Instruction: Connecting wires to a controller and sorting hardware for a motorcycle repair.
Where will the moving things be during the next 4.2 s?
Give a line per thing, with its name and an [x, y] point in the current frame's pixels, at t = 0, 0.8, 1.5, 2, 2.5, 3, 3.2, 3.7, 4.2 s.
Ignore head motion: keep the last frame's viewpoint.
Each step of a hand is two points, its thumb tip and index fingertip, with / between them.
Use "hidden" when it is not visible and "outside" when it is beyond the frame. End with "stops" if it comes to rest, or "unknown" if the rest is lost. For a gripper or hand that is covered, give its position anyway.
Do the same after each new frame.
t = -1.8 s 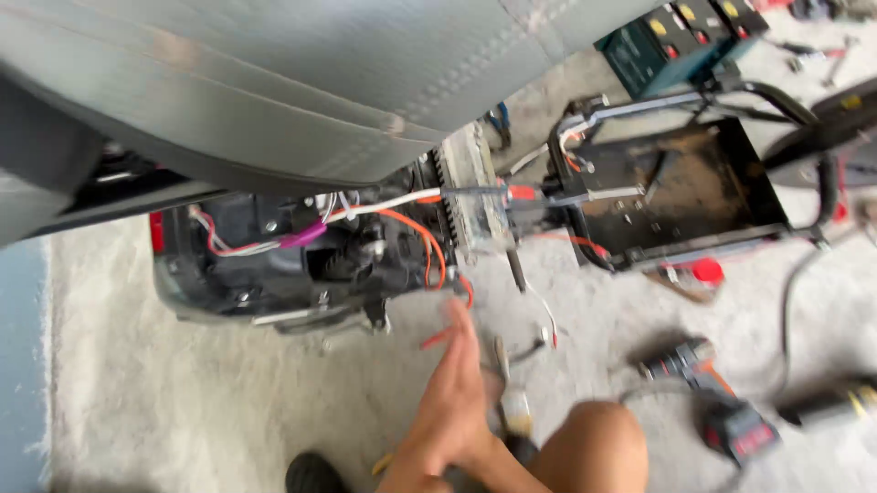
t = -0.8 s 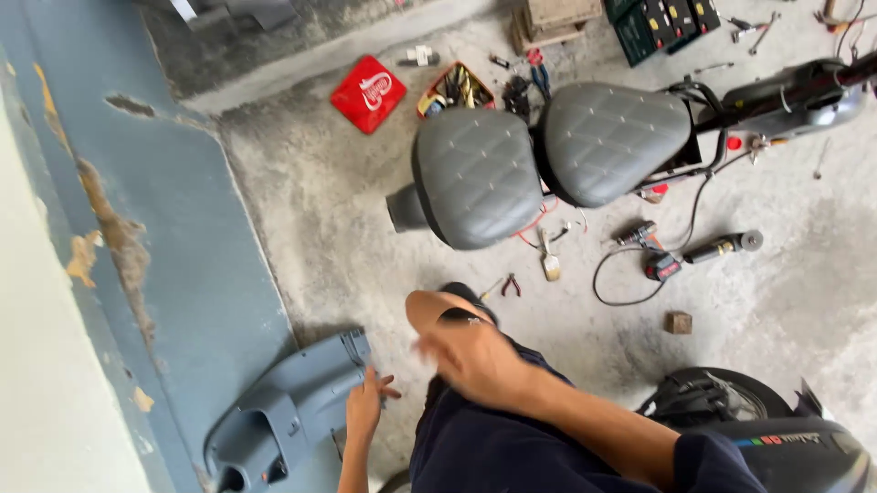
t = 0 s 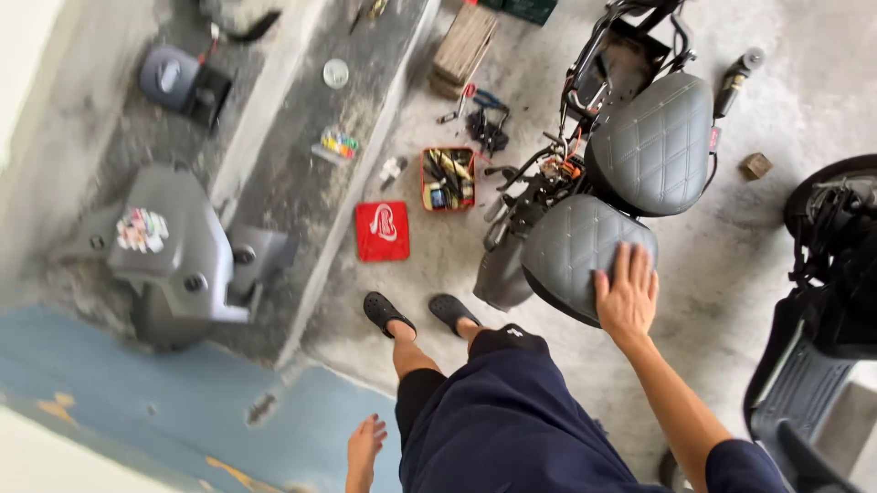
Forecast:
left hand: [372, 416]/[380, 414] [312, 150]/[311, 161] outside outside outside outside outside outside outside
right hand: [592, 272]/[617, 240] [664, 210]/[698, 216] [603, 194]/[628, 215] [570, 123]/[580, 146] outside outside outside outside outside/[671, 8]

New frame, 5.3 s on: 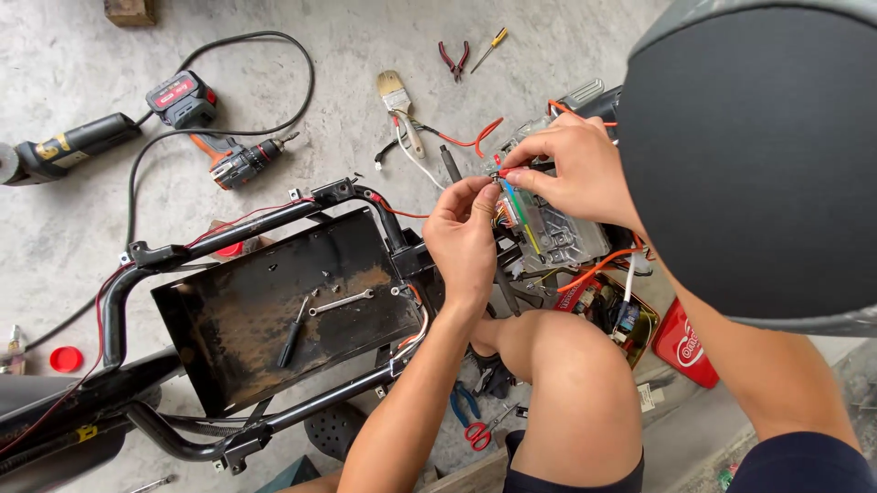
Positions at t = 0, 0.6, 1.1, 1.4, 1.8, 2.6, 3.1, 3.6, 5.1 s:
black-sleeved cable with red ring terminals: [534, 167] [518, 171] [481, 184] [474, 179] [467, 175] [492, 176] [494, 169] [510, 166] [521, 146]
small silver terminal bolt: [493, 175] [494, 182] [479, 188] [477, 190] [474, 188] [478, 183] [483, 175] stops
left hand: [493, 186]/[492, 181] [489, 188]/[488, 187] [479, 195]/[481, 194] [477, 197]/[475, 197] [471, 194]/[471, 192] [480, 189]/[471, 170] [480, 179]/[475, 164] [477, 186]/[473, 172] [489, 179]/[487, 168]
right hand: [510, 184]/[509, 170] [519, 184]/[517, 170] [514, 179]/[511, 169] [516, 183]/[512, 172] [561, 215]/[558, 207] [503, 192]/[500, 181] [503, 187]/[501, 175] [502, 194]/[493, 171] [563, 158]/[554, 151]

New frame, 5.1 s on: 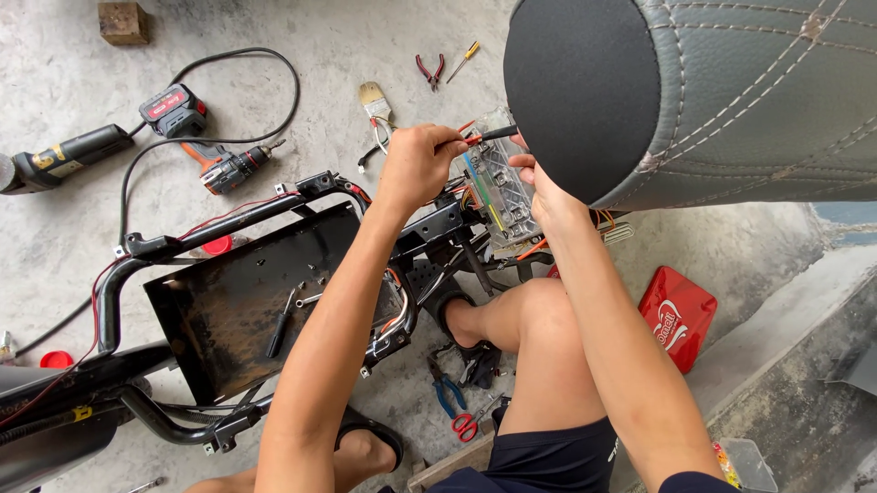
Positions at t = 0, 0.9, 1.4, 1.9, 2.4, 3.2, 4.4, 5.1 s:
black-sleeved cable with red ring terminals: [499, 133] [501, 121] [495, 118] [476, 123] hidden hidden hidden [458, 132]
left hand: [466, 148]/[464, 139] [467, 128]/[463, 125] [465, 135]/[463, 126] [466, 128]/[464, 120] [448, 130]/[445, 136] [417, 115]/[419, 108] [449, 136]/[440, 137] [449, 136]/[440, 142]
right hand: [533, 133]/[525, 129] [521, 115]/[524, 113] [527, 126]/[524, 119] [552, 130]/[542, 122] [540, 130]/[516, 116] [533, 133]/[507, 117] [537, 119]/[519, 105] [547, 126]/[528, 109]

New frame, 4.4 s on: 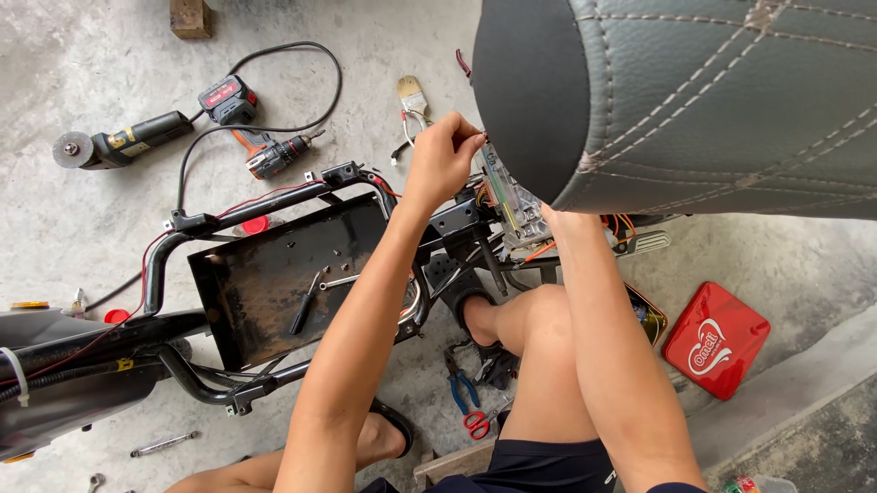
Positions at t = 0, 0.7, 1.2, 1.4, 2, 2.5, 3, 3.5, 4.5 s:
silver combination wrench: [344, 281] [344, 281] [344, 281] [344, 281] [344, 281] [344, 281] [359, 275] [368, 222] [465, 135]
black-sleeved cable with red ring terminals: hidden [492, 131] [502, 129] [502, 133] [539, 135] [547, 115] [536, 120] [541, 133] [541, 133]
small silver terminal bolt: [486, 138] [483, 135] [491, 134] [489, 138] [508, 141] [505, 127] [509, 146] stops
left hand: [480, 134]/[471, 134] [480, 134]/[471, 140] [482, 134]/[476, 142] [485, 137]/[479, 143] [495, 143]/[489, 147] [480, 146]/[477, 136] [350, 277]/[351, 275] [367, 236]/[362, 228] [466, 141]/[451, 153]
right hand: [577, 119]/[559, 104] [586, 128]/[567, 109] [564, 133]/[556, 121] [554, 136]/[550, 127] [551, 131]/[551, 132] [542, 113]/[541, 128] [534, 122]/[527, 144] [494, 148]/[484, 104] [451, 188]/[461, 188]

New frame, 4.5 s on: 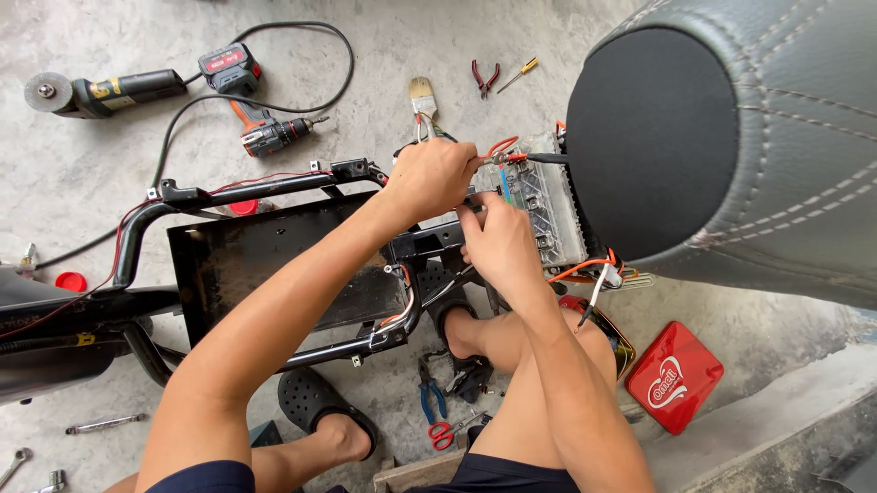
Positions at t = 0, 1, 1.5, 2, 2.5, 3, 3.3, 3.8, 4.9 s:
silver combination wrench: [481, 160] [486, 187] [485, 180] [505, 187] [508, 191] [505, 199] [506, 194] [516, 149] hidden
black-sleeved cable with red ring terminals: [545, 157] [545, 157] [545, 157] [563, 171] [561, 168] [562, 176] [562, 176] [562, 176] hidden
left hand: [478, 163]/[460, 172] [479, 185]/[488, 142] [462, 170]/[467, 184] [483, 175]/[484, 191] [487, 179]/[487, 195] [491, 190]/[490, 189] [489, 194]/[493, 191] [510, 165]/[486, 166] [574, 179]/[554, 173]
right hand: [460, 209]/[468, 209] [505, 163]/[492, 157] [493, 179]/[469, 172] [578, 177]/[568, 161] [572, 170]/[571, 159] [526, 208]/[532, 191] [485, 245]/[490, 243] [598, 238]/[591, 246] [572, 250]/[613, 217]

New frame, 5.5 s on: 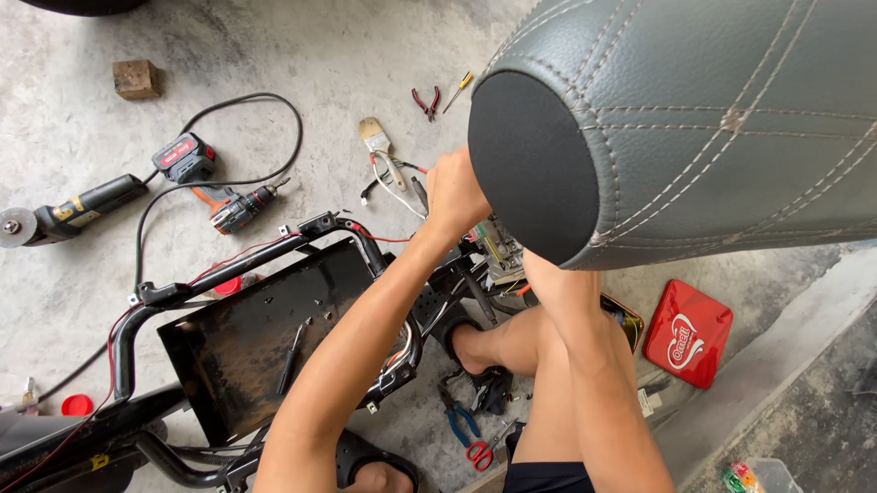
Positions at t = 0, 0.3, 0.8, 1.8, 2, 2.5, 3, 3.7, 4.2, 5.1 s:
silver combination wrench: hidden hidden hidden hidden hidden [436, 164] [438, 160] [432, 154] [431, 194] [432, 191]
left hand: [508, 173]/[488, 170] [527, 176]/[520, 169] [520, 184]/[524, 151] [466, 162]/[448, 169] [469, 159]/[449, 163] [451, 184]/[449, 180] [456, 170]/[453, 173] [453, 171]/[443, 179] [418, 197]/[417, 216] [424, 206]/[419, 203]
right hand: [532, 216]/[544, 193] [524, 225]/[531, 201] [528, 223]/[534, 211] [532, 212]/[542, 168] [530, 212]/[547, 164] [531, 213]/[552, 176] [506, 206]/[526, 182] [450, 232]/[462, 172] [479, 232]/[468, 174] [482, 231]/[467, 171]

